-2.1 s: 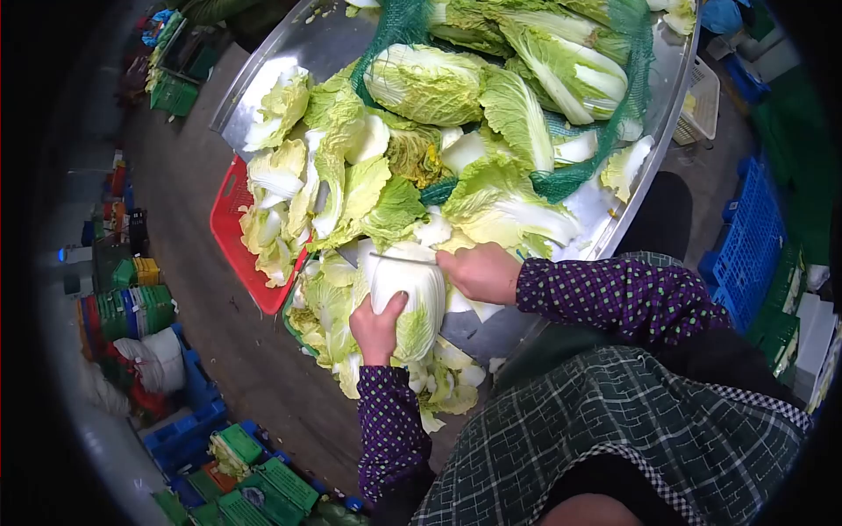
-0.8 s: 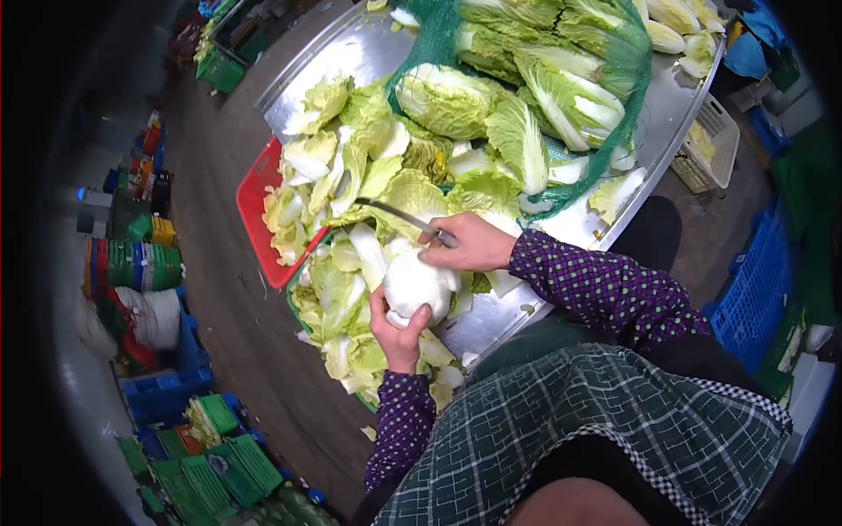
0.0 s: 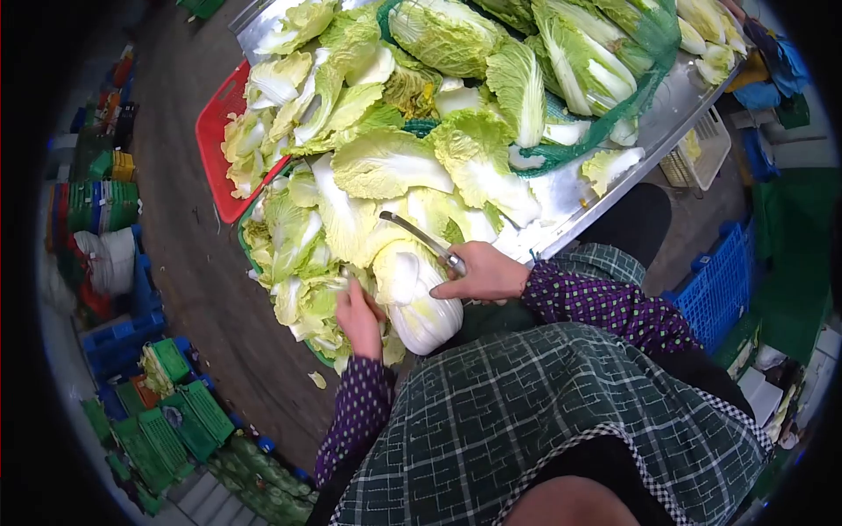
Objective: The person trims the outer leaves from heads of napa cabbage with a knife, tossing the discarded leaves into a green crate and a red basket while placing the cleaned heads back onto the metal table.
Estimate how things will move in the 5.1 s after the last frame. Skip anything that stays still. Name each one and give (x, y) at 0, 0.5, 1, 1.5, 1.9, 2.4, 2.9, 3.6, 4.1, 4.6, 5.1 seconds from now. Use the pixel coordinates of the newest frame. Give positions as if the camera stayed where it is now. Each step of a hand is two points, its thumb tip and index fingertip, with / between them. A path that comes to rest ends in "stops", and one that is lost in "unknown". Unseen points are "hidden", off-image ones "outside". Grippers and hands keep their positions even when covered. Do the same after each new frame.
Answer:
curved knife: (426, 241) (424, 189) (454, 152) (416, 136) (417, 141) (397, 153) (475, 109) (416, 156) (383, 153) (427, 116) (415, 134)
napa cabbage head: (418, 297) (390, 254) (379, 235) (366, 206) (363, 204) (375, 228) (362, 221) (376, 213) (408, 249) (389, 217) (376, 188)
left hand: (358, 278)/(369, 293) (400, 293)/(363, 255) (366, 286)/(345, 250) (372, 277)/(318, 233) (314, 276)/(364, 218) (402, 298)/(382, 223) (347, 294)/(347, 214) (403, 264)/(343, 202) (375, 273)/(396, 210) (353, 252)/(361, 217) (408, 247)/(346, 191)
right hand: (436, 293)/(459, 282) (439, 251)/(439, 232) (456, 191)/(450, 172) (421, 219)/(415, 179) (424, 218)/(425, 162) (429, 235)/(416, 180) (467, 172)/(477, 132) (435, 224)/(425, 173) (409, 189)/(401, 114) (420, 196)/(424, 164) (431, 216)/(425, 166)

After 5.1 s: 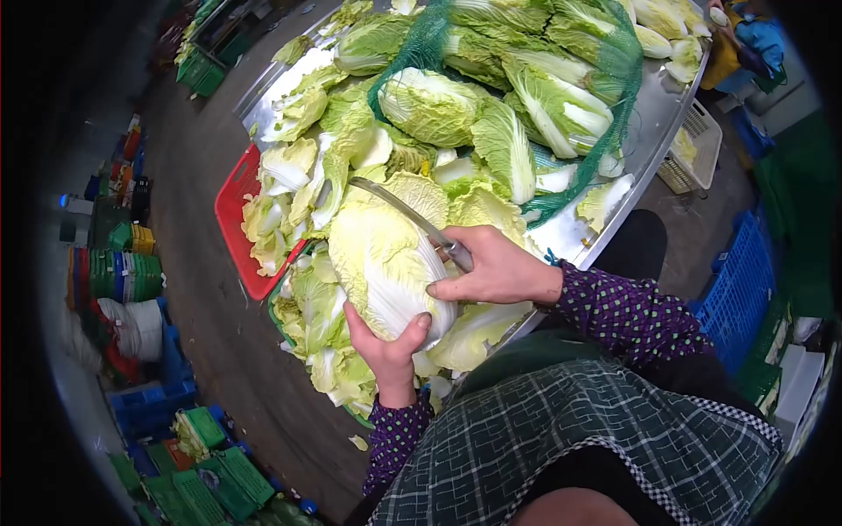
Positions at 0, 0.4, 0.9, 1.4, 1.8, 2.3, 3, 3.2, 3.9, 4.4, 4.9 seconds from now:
curved knife: (416, 220) (452, 209) (413, 277) (483, 146) (431, 203) (427, 220) (430, 233) (417, 242) (403, 269) (426, 213) (424, 247)
napa cabbage head: (391, 270) (361, 283) (428, 287) (421, 297) (408, 281) (407, 292) (410, 295) (411, 298) (429, 310) (430, 319) (423, 300)
left hand: (423, 315)/(366, 273) (355, 324)/(349, 284) (401, 331)/(407, 287) (395, 352)/(406, 296) (386, 319)/(389, 280) (407, 323)/(373, 280) (394, 320)/(395, 287) (407, 322)/(395, 283) (380, 323)/(419, 286) (375, 308)/(416, 282) (428, 328)/(420, 284)
right hand: (439, 288)/(429, 245) (461, 261)/(461, 239) (453, 272)/(434, 228) (468, 167)/(485, 142) (434, 283)/(430, 249) (446, 295)/(427, 254) (443, 307)/(442, 277) (451, 306)/(439, 273) (439, 270)/(423, 228) (433, 268)/(445, 261) (448, 311)/(446, 274)

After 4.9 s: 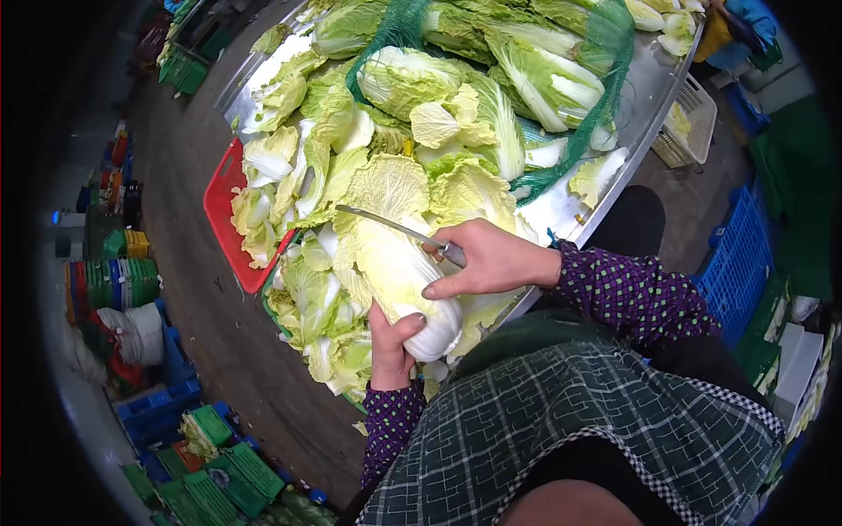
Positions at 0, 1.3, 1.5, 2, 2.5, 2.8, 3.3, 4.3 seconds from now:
curved knife: (405, 231) (414, 224) (425, 218) (498, 195) outside (495, 45) (456, 72) (442, 159)
napa cabbage head: (408, 287) (394, 272) (395, 256) (457, 224) outside hidden hidden hidden
napa cabbage head: (408, 84) (408, 84) (408, 84) (408, 84) (408, 84) (408, 84) (408, 84) (396, 238)
pile of loose cabbage leaves: (434, 204) (434, 204) (434, 204) (434, 204) (434, 204) (407, 204) (329, 333) hidden
left hand: (414, 317)/(406, 269) (431, 313)/(374, 261) (417, 292)/(354, 257) (415, 251)/(419, 206) (518, 183)/(495, 147) (477, 202)/(456, 173) (347, 319)/(333, 307) (403, 269)/(358, 220)
right hand: (434, 297)/(431, 258) (443, 307)/(444, 276) (449, 301)/(446, 276) (495, 248)/(472, 227) outside (495, 72)/(500, 62) (445, 89)/(449, 75) (425, 211)/(425, 198)

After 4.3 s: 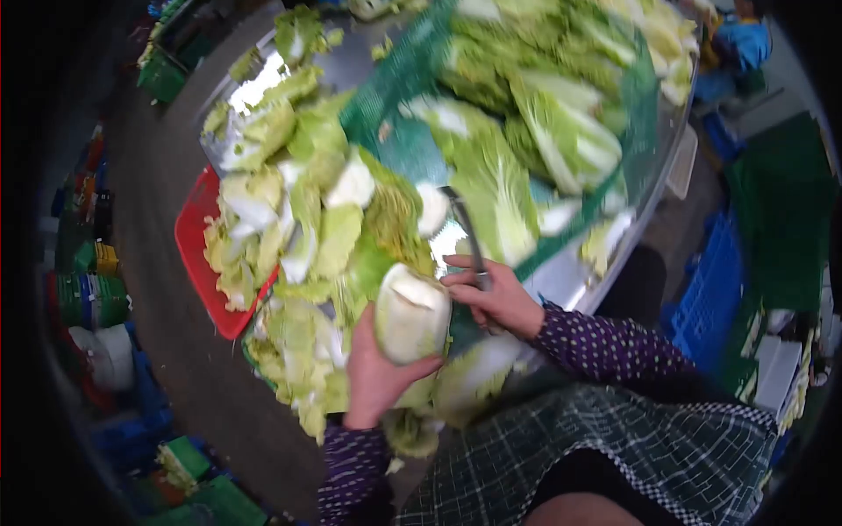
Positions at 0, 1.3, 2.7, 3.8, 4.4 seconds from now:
curved knife: (470, 237) (423, 292) (435, 302) (422, 281) (423, 359)
napa cabbage head: (412, 316) (394, 346) (424, 345) (418, 395) (393, 396)
left hand: (430, 356)/(374, 300) (398, 369)/(369, 326) (407, 361)/(388, 336) (409, 373)/(349, 376) (384, 437)/(384, 403)
right hand: (454, 297)/(448, 276) (444, 314)/(442, 301) (447, 326)/(440, 284) (441, 300)/(451, 268) (450, 409)/(432, 368)

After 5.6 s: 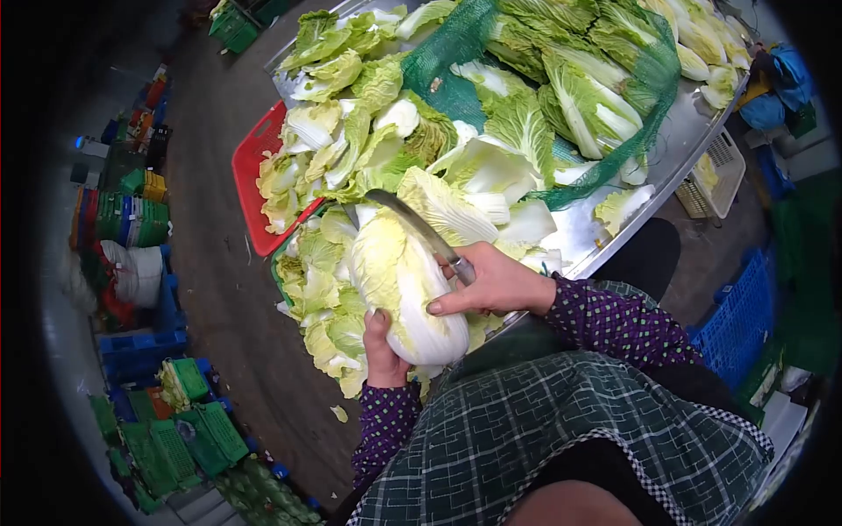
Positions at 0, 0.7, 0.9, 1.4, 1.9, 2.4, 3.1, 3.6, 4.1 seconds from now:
curved knife: (426, 231) (422, 241) (444, 220) (443, 227) (419, 260) (486, 230) (743, 48) (470, 184) (514, 122)
napa cabbage head: (407, 289) (401, 317) (411, 320) (409, 315) (418, 321) (454, 287) hidden hidden hidden
large green cabbage leaf: (521, 131) (521, 131) (521, 131) (521, 131) (521, 131) (521, 131) (521, 131) (521, 131) (499, 147)
pile of pale cabbage leaves: (474, 204) (474, 204) (474, 204) (474, 204) (474, 204) (474, 204) (510, 197) (350, 293) (306, 268)
left hand: (372, 309)/(391, 271) (356, 310)/(414, 271) (367, 342)/(394, 298) (368, 333)/(411, 291) (397, 349)/(406, 293) (391, 266)/(446, 243) (573, 218)/(564, 165) (421, 282)/(404, 258) (425, 159)/(395, 114)
right hand: (434, 310)/(427, 272) (451, 300)/(449, 255) (442, 295)/(439, 266) (444, 320)/(433, 268) (456, 320)/(439, 278) (494, 286)/(487, 249) (718, 38)/(706, 32) (473, 214)/(478, 184) (498, 149)/(522, 122)

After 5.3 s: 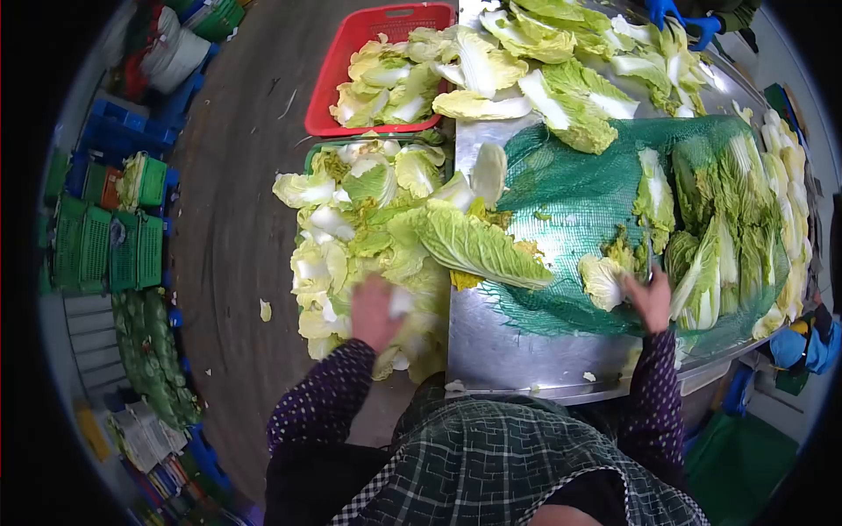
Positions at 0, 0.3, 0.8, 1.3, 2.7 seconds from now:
curved knife: (650, 260) (557, 258) (589, 367) (563, 356) (537, 362)
large green cabbage leaf: (476, 245) (472, 243) (358, 197) stops
wilted yellow cabbage leaf: (471, 270) (471, 270) (471, 270) (476, 268) (340, 308)
left hand: (405, 319)/(391, 285) (389, 277)/(358, 242) (384, 266)/(368, 246) (454, 293)/(453, 275) (346, 333)/(337, 316)
right hand: (622, 275)/(648, 259) (536, 291)/(544, 285) (579, 373)/(588, 354) (541, 382)/(571, 351) (336, 289)/(357, 278)

